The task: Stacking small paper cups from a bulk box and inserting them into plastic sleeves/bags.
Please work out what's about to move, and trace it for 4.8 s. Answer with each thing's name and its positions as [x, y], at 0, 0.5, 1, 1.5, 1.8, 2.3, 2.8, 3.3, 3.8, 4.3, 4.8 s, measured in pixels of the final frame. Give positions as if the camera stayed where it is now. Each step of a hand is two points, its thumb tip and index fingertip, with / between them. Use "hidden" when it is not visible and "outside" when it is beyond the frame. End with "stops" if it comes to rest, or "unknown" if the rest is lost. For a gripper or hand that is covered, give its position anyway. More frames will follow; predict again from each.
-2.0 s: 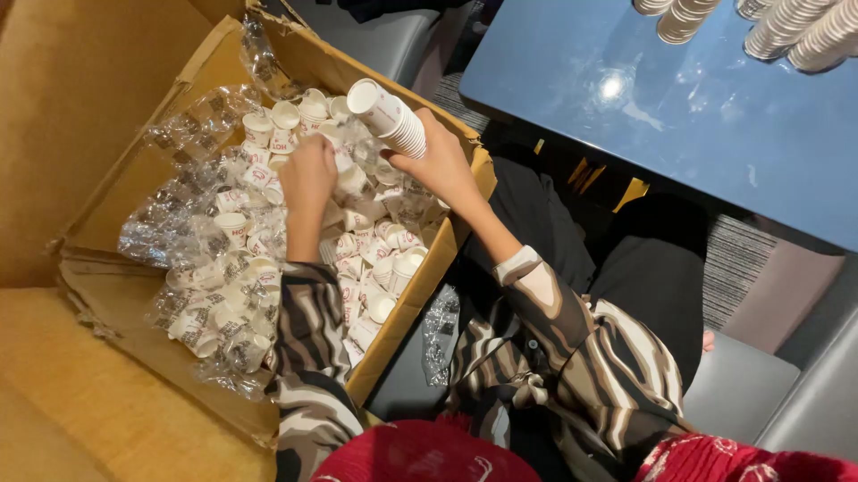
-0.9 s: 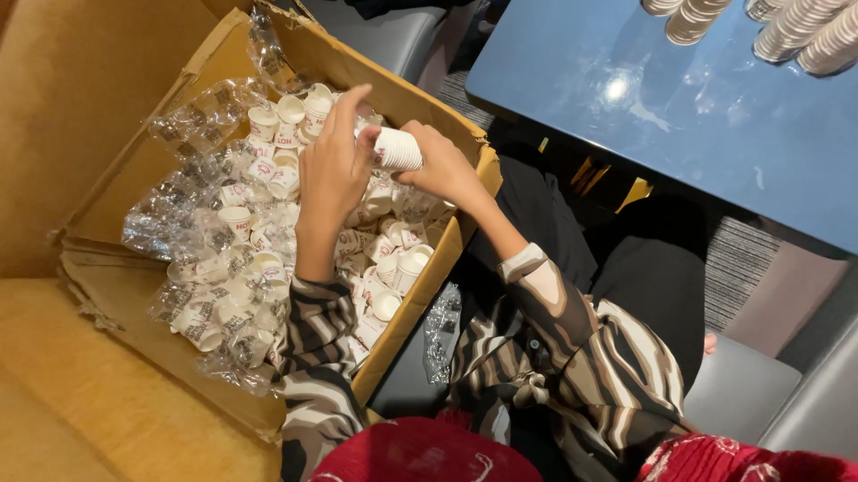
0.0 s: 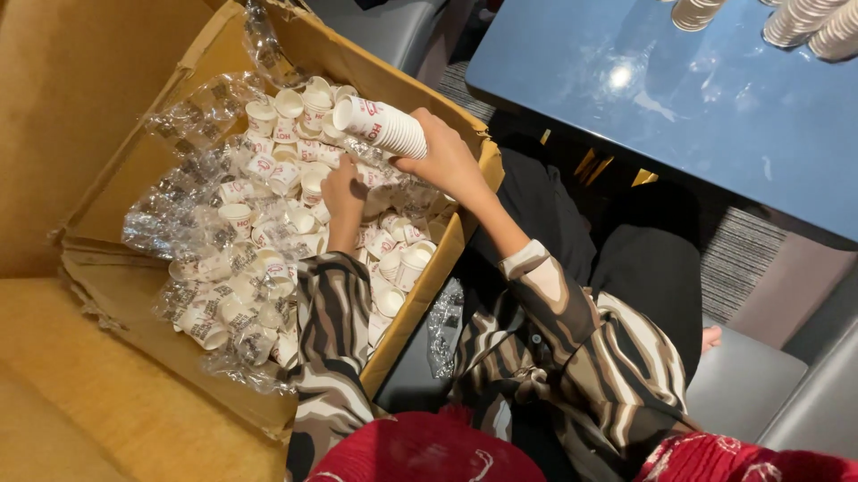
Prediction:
stack of white paper cups: [382, 127] [378, 130] [383, 138] [374, 156] [379, 163] [455, 88] [740, 21] [741, 13] [736, 31] [702, 39] [742, 33]
clear printed plastic sleeve: hidden hidden hidden hidden hidden hidden hidden [405, 142] [405, 142] [392, 157] [421, 87]
left hand: [354, 169]/[349, 160] [315, 122]/[300, 94] [351, 145]/[350, 103] [328, 113]/[327, 116] [346, 121]/[361, 143] [288, 136]/[296, 98] [520, 203]/[519, 154] [520, 202]/[522, 157] [473, 175]/[474, 135] [399, 175]/[387, 157] [429, 144]/[421, 135]
right hand: [396, 165]/[408, 128] [391, 168]/[403, 131] [392, 174]/[399, 137] [397, 187]/[394, 145] [393, 192]/[388, 150] [435, 137]/[432, 104] [680, 46]/[726, 25] [684, 43]/[739, 17] [690, 47]/[746, 22] [672, 80]/[705, 39] [692, 60]/[740, 31]

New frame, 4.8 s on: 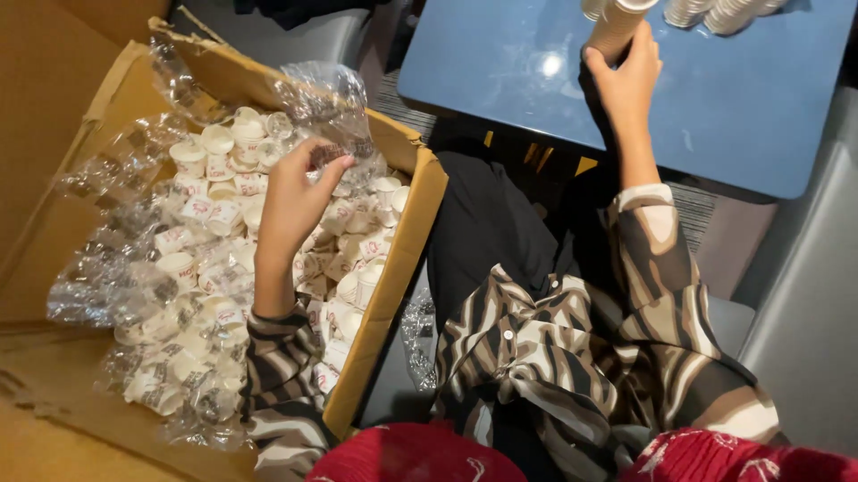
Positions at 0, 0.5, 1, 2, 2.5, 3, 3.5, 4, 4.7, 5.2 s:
stack of white paper cups: [618, 27] [653, 31] stops
clear printed plastic sleeve: [328, 110] [545, 39] [552, 66] [560, 72] [537, 58] [540, 62] [519, 56] [557, 107] [637, 146] [718, 83]
left hand: [352, 163]/[344, 155] [546, 70]/[532, 68] [546, 108]/[534, 102] [547, 114]/[539, 107] [538, 101]/[527, 95] [522, 98]/[528, 80] [516, 78]/[523, 61] [507, 78]/[499, 64] [549, 126]/[550, 129] [582, 67]/[594, 69]
right hand: [590, 53]/[625, 23] [692, 18]/outside [703, 37]/outside [713, 16]/[729, 9] [708, 55]/[712, 45] [640, 147]/[637, 141] [586, 126]/[586, 104] [610, 136]/[612, 123] [590, 126]/[574, 108] [654, 72]/[640, 46]

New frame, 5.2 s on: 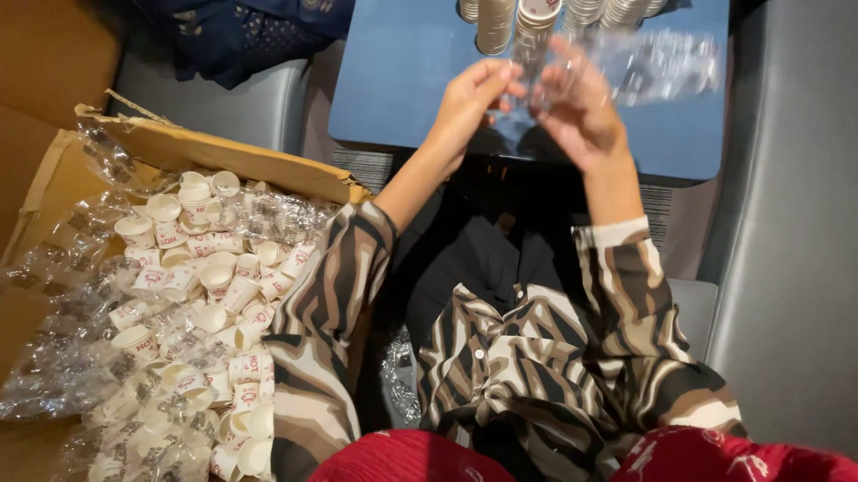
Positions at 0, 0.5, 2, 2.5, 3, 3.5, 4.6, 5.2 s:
stack of white paper cups: [535, 29] [535, 29] [493, 82] [460, 138] [462, 109] [465, 106] [472, 110] [477, 89]
clear printed plastic sleeve: [623, 70] [542, 5] [496, 86] [464, 135] [464, 106] [465, 101] [474, 101] [478, 90]
left hand: [508, 70]/[521, 71] outside [461, 64]/[447, 24] [476, 104]/[478, 89] [463, 92]/[466, 85] [459, 87]/[448, 64] [461, 90]/[448, 81] [476, 100]/[474, 84]
right hand: [571, 67]/[557, 46] outside [499, 82]/[494, 68] [466, 101]/[461, 87] [482, 91]/[482, 76] [477, 93]/[490, 91] [478, 85]/[490, 68] [483, 116]/[485, 88]

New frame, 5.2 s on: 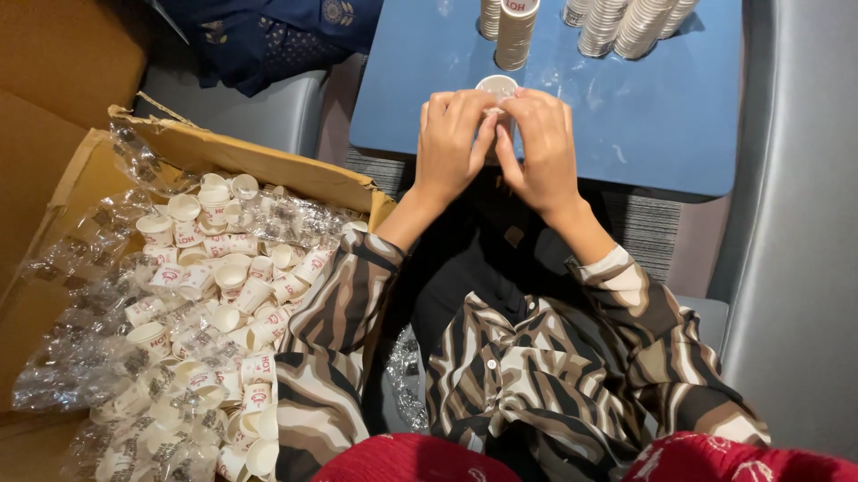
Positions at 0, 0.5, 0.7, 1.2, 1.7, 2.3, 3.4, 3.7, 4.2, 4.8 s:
stack of white paper cups: [496, 107] [498, 107] [493, 103] [493, 110] [493, 116] [560, 114] [678, 43] stops
clear printed plastic sleeve: [496, 107] [498, 107] [493, 103] [493, 110] [493, 116] [562, 113] [678, 43] stops
clear printed plastic sleeve: hidden hidden hidden [297, 223] [297, 223] [297, 223] [297, 223] [297, 223] [278, 232] [414, 90]
left hand: [494, 117]/[492, 102] [494, 124]/[493, 103] [493, 121]/[494, 96] [493, 116]/[487, 97] [500, 122]/[481, 119] [492, 125]/[504, 137] [471, 131]/[481, 126] [282, 143]/[286, 142] [245, 214]/[243, 217] [371, 26]/[370, 28]
right hand: [500, 132]/[503, 106] [502, 127]/[502, 111] [499, 128]/[497, 102] [496, 124]/[501, 102] [491, 160]/[504, 112] [557, 123]/[577, 77] [654, 82]/[694, 56] [654, 114]/[681, 79] [660, 120]/[665, 99] [478, 155]/[466, 128]

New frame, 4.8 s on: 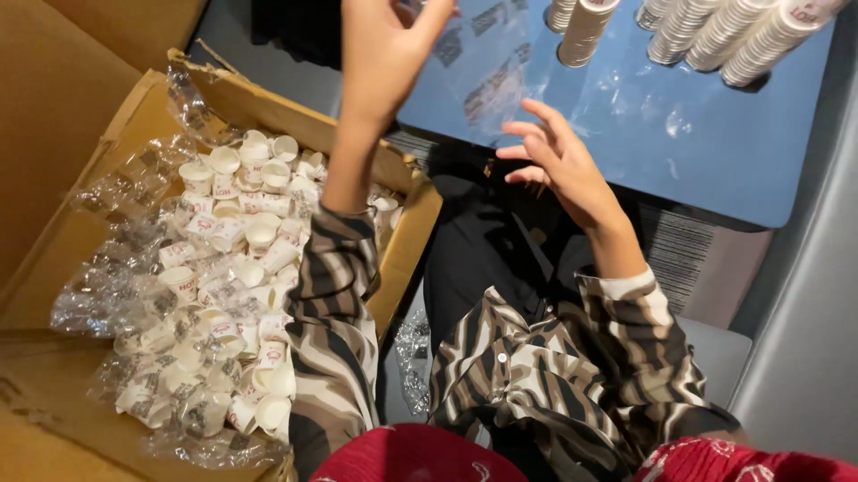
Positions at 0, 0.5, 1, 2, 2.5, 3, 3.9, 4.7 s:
stack of white paper cups: [586, 31] [586, 31] [586, 31] [586, 31] [568, 46] [571, 51] [525, 106] [546, 137]
clear printed plastic sleeve: [485, 60] [582, 92] [592, 143] [525, 5] [534, 32] [533, 27] [519, 118] [548, 146]
left hand: outside [532, 75]/[562, 87] [559, 83]/[578, 98] outside outside/[554, 6] [557, 14]/[551, 6] [522, 62]/[516, 64] [529, 67]/[533, 70]
right hand: [532, 138]/[523, 110] [606, 97]/[596, 89] [605, 98]/[598, 92] unknown

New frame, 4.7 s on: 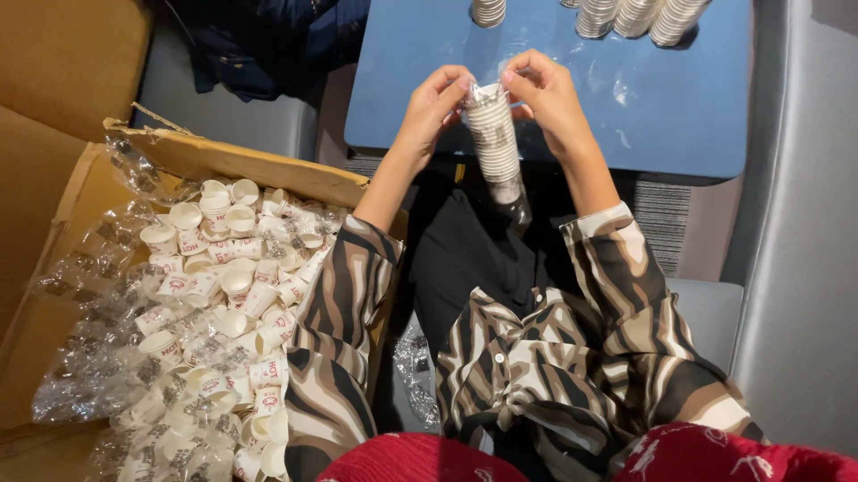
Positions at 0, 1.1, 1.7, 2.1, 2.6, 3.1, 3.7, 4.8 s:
stack of white paper cups: [495, 142] [518, 135] [500, 159] [494, 152] [498, 126] [497, 122] [512, 102] [504, 101]
clear printed plastic sleeve: [499, 150] [514, 124] [500, 154] [494, 140] [496, 115] [498, 108] [514, 96] [506, 100]
left hand: [465, 77]/[470, 80] [489, 118]/[512, 91] [497, 120]/[512, 113] [491, 115]/[495, 99] [493, 105]/[477, 77] [494, 107]/[463, 63] [510, 114]/[508, 87] [512, 122]/[506, 106]
right hand: [504, 75]/[505, 78] [550, 83]/[547, 73] [506, 118]/[509, 102] [498, 124]/[509, 73] [504, 94]/[513, 85] [520, 78]/[524, 70] [537, 81]/[534, 77] [528, 129]/[519, 91]

